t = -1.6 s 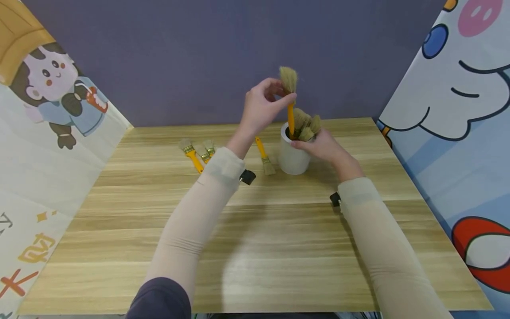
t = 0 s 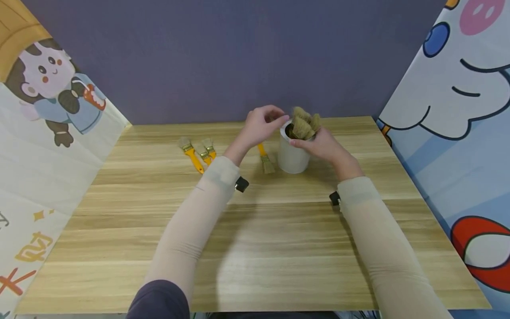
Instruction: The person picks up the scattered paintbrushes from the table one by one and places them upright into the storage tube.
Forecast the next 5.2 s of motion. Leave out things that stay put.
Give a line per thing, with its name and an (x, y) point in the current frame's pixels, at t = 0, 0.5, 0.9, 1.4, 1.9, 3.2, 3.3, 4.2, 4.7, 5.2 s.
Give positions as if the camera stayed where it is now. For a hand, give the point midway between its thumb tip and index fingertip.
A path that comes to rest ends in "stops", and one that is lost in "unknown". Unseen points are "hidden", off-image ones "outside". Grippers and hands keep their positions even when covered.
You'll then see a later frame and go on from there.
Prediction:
orange-handled paintbrush: (264, 157) (264, 157) (264, 157) (263, 156) (260, 161) (253, 164) (253, 165) (255, 164) (256, 162) (267, 95)
left hand: (290, 115) (269, 132) (262, 152) (266, 161) (266, 164) (264, 161) (264, 161) (264, 163) (264, 159) (271, 89)

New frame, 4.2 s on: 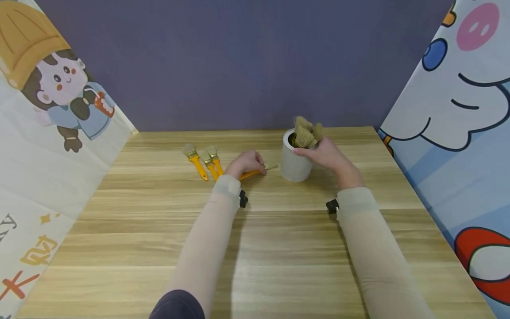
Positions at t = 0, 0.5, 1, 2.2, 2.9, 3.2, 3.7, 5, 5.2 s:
orange-handled paintbrush: (258, 171) (259, 169) (271, 105) (294, 129) (296, 135) (296, 135) hidden hidden hidden
left hand: (267, 170) (267, 166) (275, 99) (297, 125) (297, 132) (297, 130) (282, 117) (193, 152) (192, 155)

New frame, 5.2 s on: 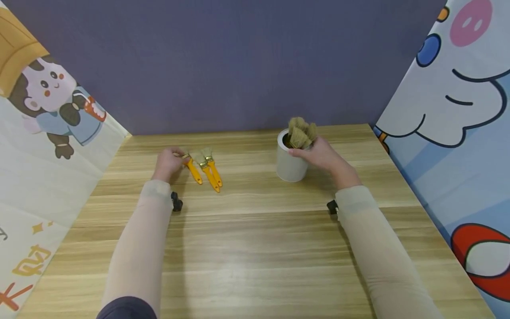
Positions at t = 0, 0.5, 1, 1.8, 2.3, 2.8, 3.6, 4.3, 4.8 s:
orange-handled paintbrush: (190, 164) (173, 172) (172, 171) (173, 172) (173, 168) (215, 105) (283, 110) (286, 128) (288, 134)
left hand: (187, 157) (175, 160) (180, 159) (179, 162) (180, 158) (216, 95) (288, 99) (290, 119) (291, 131)

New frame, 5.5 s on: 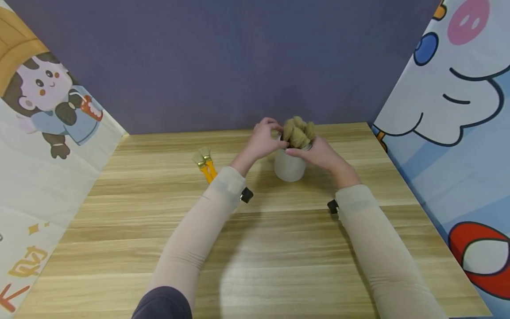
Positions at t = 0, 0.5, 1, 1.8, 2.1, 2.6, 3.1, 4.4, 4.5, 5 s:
orange-handled paintbrush: (204, 168) (204, 168) (204, 168) (204, 168) (204, 168) (203, 172) (184, 176) (186, 173) stops
left hand: (289, 135) (289, 130) (287, 127) (217, 127) (204, 148) (200, 167) (191, 167) stops

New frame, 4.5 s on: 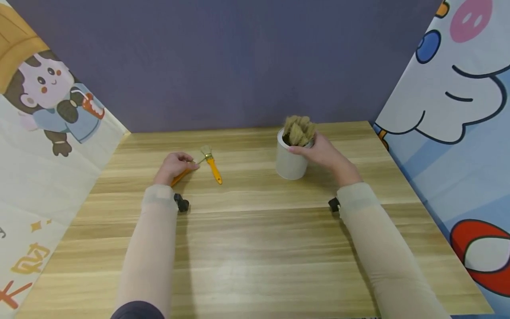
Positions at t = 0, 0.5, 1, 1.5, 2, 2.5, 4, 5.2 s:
orange-handled paintbrush: (189, 170) (189, 169) (181, 158) (246, 105) (286, 119) (290, 127) hidden hidden
left hand: (196, 163) (195, 163) (190, 142) (246, 96) (291, 107) (295, 119) (244, 116) (210, 154)

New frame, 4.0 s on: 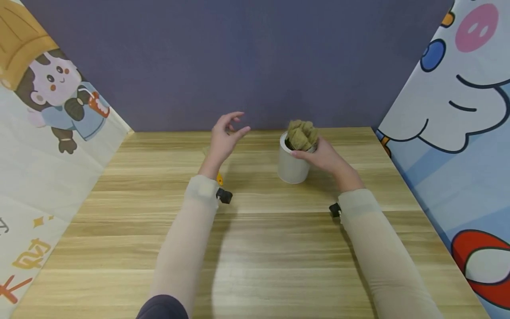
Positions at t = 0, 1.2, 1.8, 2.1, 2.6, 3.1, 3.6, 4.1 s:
orange-handled paintbrush: (219, 178) (211, 166) (207, 167) (207, 166) (206, 165) (208, 157) (230, 125) (254, 103)
left hand: (248, 119) (213, 155) (218, 159) (219, 159) (218, 159) (220, 142) (237, 115) (267, 99)

